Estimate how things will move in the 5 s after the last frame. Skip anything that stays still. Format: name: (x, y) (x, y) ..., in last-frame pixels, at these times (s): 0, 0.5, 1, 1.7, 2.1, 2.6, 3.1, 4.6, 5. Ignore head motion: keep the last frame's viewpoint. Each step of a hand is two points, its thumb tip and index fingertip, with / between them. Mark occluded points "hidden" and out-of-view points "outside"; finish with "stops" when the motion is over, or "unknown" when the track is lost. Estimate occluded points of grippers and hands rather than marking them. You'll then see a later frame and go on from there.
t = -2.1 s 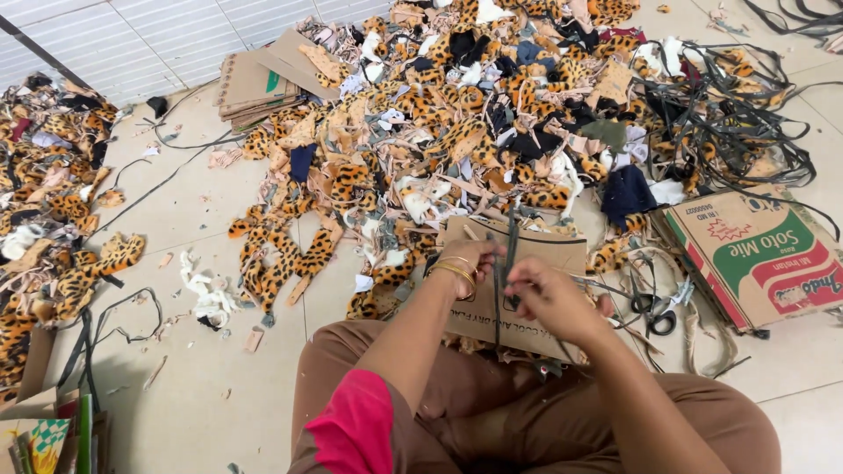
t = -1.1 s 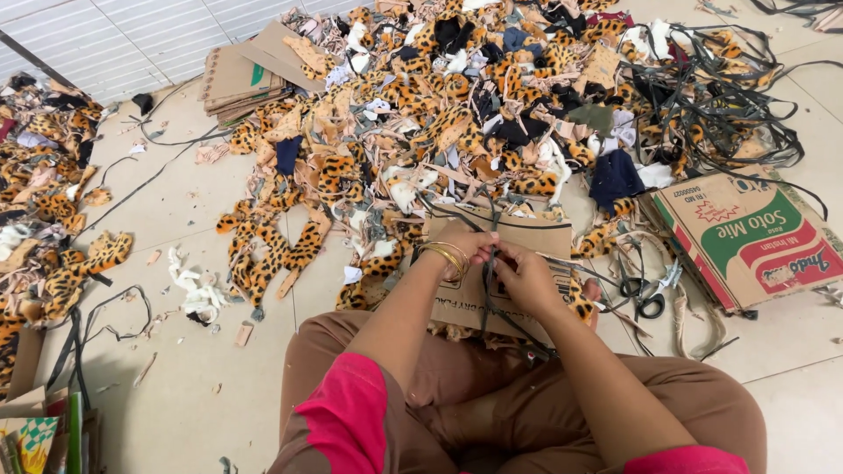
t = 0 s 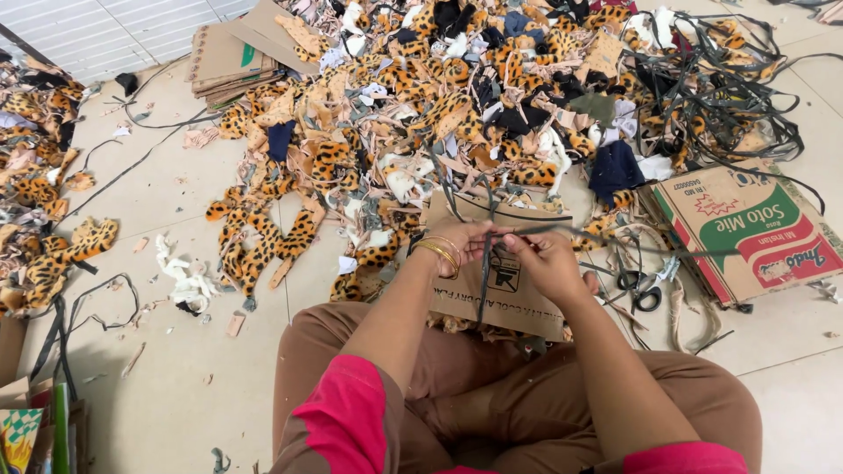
cardboard and fabric bundle tied with black strap: (494, 266) (494, 266) (496, 269) (490, 265) (495, 266) (493, 268) (498, 269) (483, 242) (489, 240)
left hand: (492, 222)/(492, 227) (469, 223)/(471, 230) (480, 220)/(466, 235) (494, 253)/(495, 245) (491, 253)/(490, 248) (490, 254)/(489, 251) (481, 253)/(483, 246) (413, 222)/(415, 251) (418, 235)/(420, 255)
right hand: (507, 238)/(503, 235) (482, 294)/(495, 301) (480, 303)/(486, 304) (479, 278)/(494, 284) (499, 242)/(504, 244) (497, 253)/(490, 250) (493, 261)/(489, 266) (562, 202)/(558, 206) (529, 224)/(532, 241)

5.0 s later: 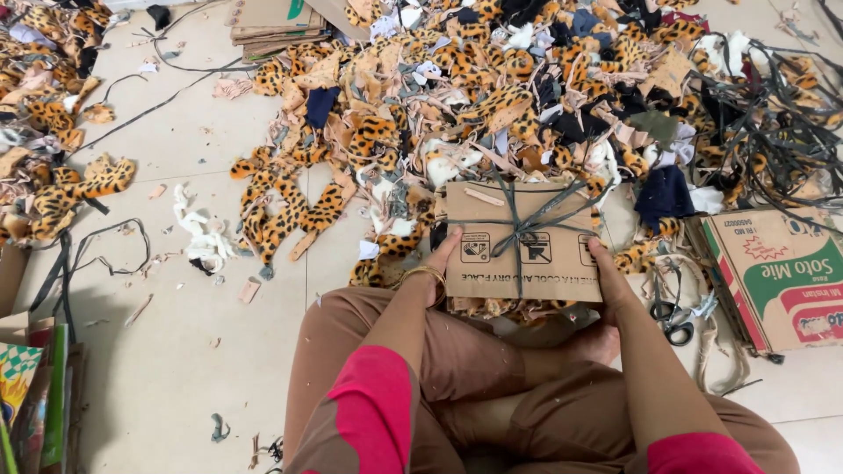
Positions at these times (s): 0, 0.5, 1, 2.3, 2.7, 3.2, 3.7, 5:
cardboard and fabric bundle tied with black strap: (520, 242) (522, 242) (476, 204) (262, 299) (244, 309) (236, 307) stops
heap of mixed fabric scraps: (485, 103) (485, 103) (485, 103) (485, 103) (485, 103) (485, 103) (473, 116) (456, 127)
left hand: (460, 228)/(452, 248) (453, 235)/(458, 244) (381, 219)/(401, 220) (267, 278)/(225, 268) (295, 259)/(245, 240) (394, 206)/(351, 174) (429, 178)/(372, 183) (388, 157)/(375, 161)
right hand: (587, 237)/(577, 253) (586, 239)/(575, 245) (549, 201)/(534, 207) (285, 249)/(310, 235) (396, 245)/(407, 247) (422, 250)/(432, 245) (428, 228)/(472, 177) (377, 146)/(386, 119)

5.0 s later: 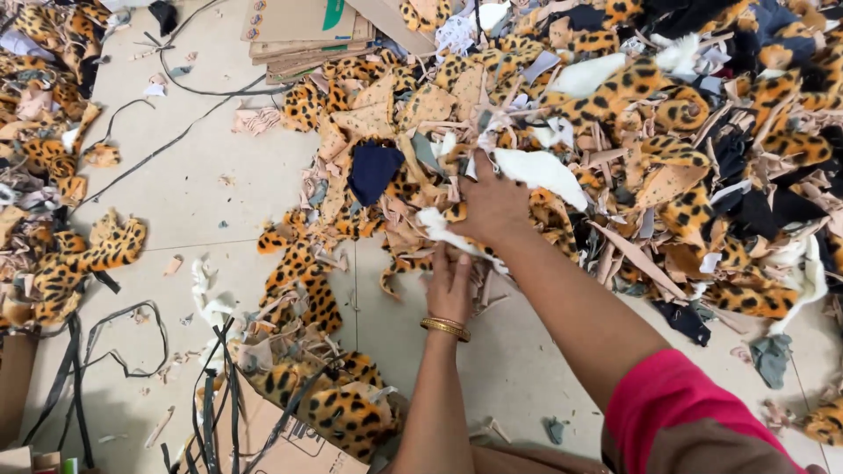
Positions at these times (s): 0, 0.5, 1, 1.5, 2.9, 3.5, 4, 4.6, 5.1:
heap of mixed fabric scraps: (547, 178) (565, 194) (565, 210) (542, 250) (545, 247) (599, 279) (582, 257) (604, 268) (607, 272)
left hand: (464, 255)/(441, 243) (580, 346)/(579, 329) (571, 333)/(563, 328) (619, 381)/(605, 365) (599, 375)/(574, 381) (609, 426)/(580, 362) (588, 376)/(592, 325) (636, 428)/(630, 390) outside/(722, 445)
right hand: (447, 229)/(458, 185) (547, 299)/(545, 279) (576, 198)/(573, 132) (614, 274)/(557, 238) (456, 200)/(475, 162) (629, 410)/(736, 320) (610, 360)/(642, 291) (653, 418)/(645, 384) (796, 468)/(811, 450)

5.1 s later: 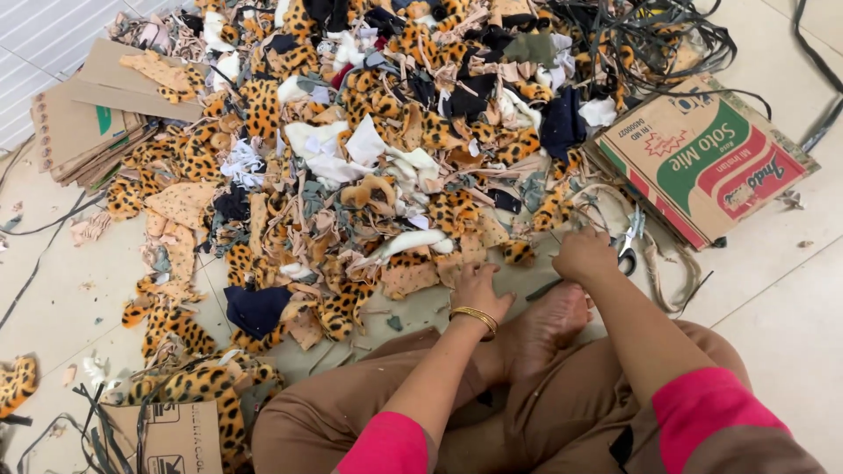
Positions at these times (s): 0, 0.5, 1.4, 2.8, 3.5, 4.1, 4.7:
heap of mixed fabric scraps: (353, 195) (353, 195) (353, 195) (360, 185) (370, 185) (373, 183) (362, 188)
black plastic strap: (564, 279) (517, 263) (440, 286) (478, 323) stops
black plastic strap: hidden hidden hidden hidden hidden (579, 93) (527, 156)
left hand: (513, 296)/(497, 270) (479, 266)/(483, 264) (374, 314)/(367, 318) (404, 221)/(417, 222) (508, 193)/(527, 169) (523, 167)/(509, 131) (499, 188)/(498, 190)
right hand: (556, 259)/(569, 244) (475, 268)/(469, 246) (519, 236)/(513, 249) (448, 227)/(454, 222) (556, 155)/(564, 133) (573, 131)/(572, 109) (511, 190)/(506, 192)

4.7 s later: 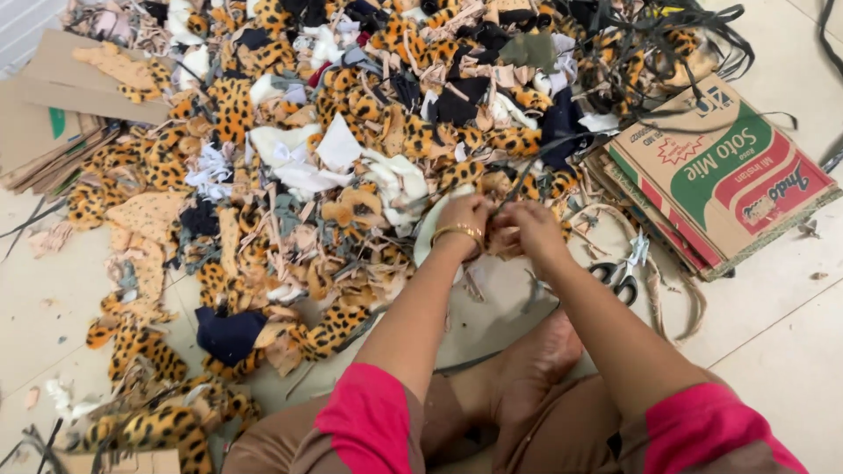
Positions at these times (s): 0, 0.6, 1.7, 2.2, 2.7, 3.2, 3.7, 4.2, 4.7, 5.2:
black plastic strap: (469, 362) (469, 362) (449, 365) (421, 374) (447, 378) (435, 326) (429, 335) (457, 362) (449, 374) (442, 355)
black plastic strap: (524, 174) (445, 298) (425, 329) (422, 333) (409, 383) (372, 295) (363, 326) (416, 348) (410, 344) (403, 380)
left hand: (493, 207)/(492, 207) (416, 325)/(417, 327) (405, 345)/(412, 353) (398, 345)/(403, 349) (441, 370)/(433, 369) (439, 342)/(435, 349) (437, 334)/(435, 339) (438, 342)/(439, 340) (436, 331)/(436, 329) (432, 357)/(422, 350)
right hand: (505, 213)/(499, 213) (461, 272)/(456, 268) (462, 320)/(468, 315) (434, 341)/(428, 335) (433, 314)/(435, 306) (433, 239)/(430, 225) (423, 290)/(429, 278) (466, 317)/(474, 314) (439, 328)/(439, 321) (411, 399)/(425, 420)

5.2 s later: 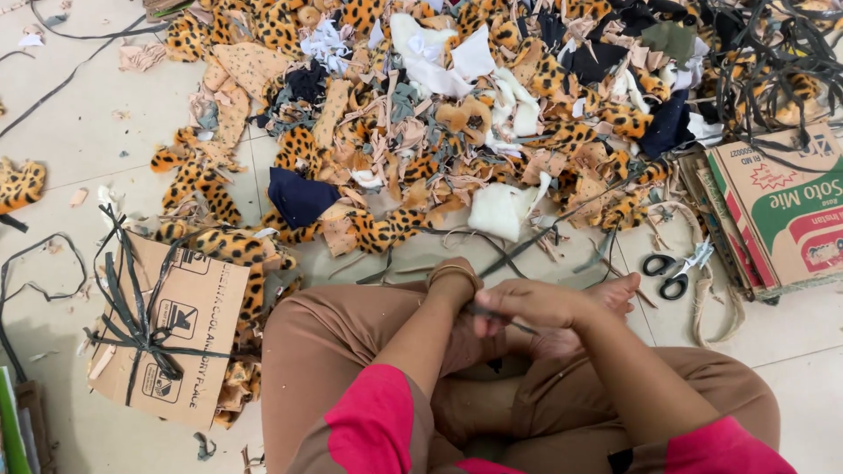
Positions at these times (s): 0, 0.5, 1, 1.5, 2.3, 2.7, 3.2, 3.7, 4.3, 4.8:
Soto Mie cardboard sheet: (788, 207) (788, 207) (788, 207) (805, 210) (758, 223) (639, 158) (477, 199) (497, 207) (493, 206) (520, 229)
black plastic strap: (516, 269) (524, 274) (542, 264) (542, 264) (542, 264) (542, 264) (542, 264) hidden hidden hidden
black plastic strap: (511, 255) (514, 270) (554, 281) (562, 328) (562, 328) (562, 328) (562, 328) (562, 328) (562, 328) (475, 332)
left hand: (480, 283)/(467, 278) (486, 294)/(487, 278) (511, 286)/(513, 274) (654, 266)/(657, 238) (714, 216)/(692, 223) (568, 203)/(518, 170) (424, 237)/(412, 236) (444, 244)/(430, 240) (458, 257)/(444, 254) (481, 310)/(469, 301)
right hand: (481, 293)/(483, 319) (536, 234)/(540, 213) (553, 238)/(543, 218) (715, 243)/(735, 224) (746, 278)/(739, 258) (790, 256)/(757, 222) (590, 226)/(564, 233) (549, 255)/(552, 259) (586, 217)/(556, 218) (573, 248)/(569, 245)

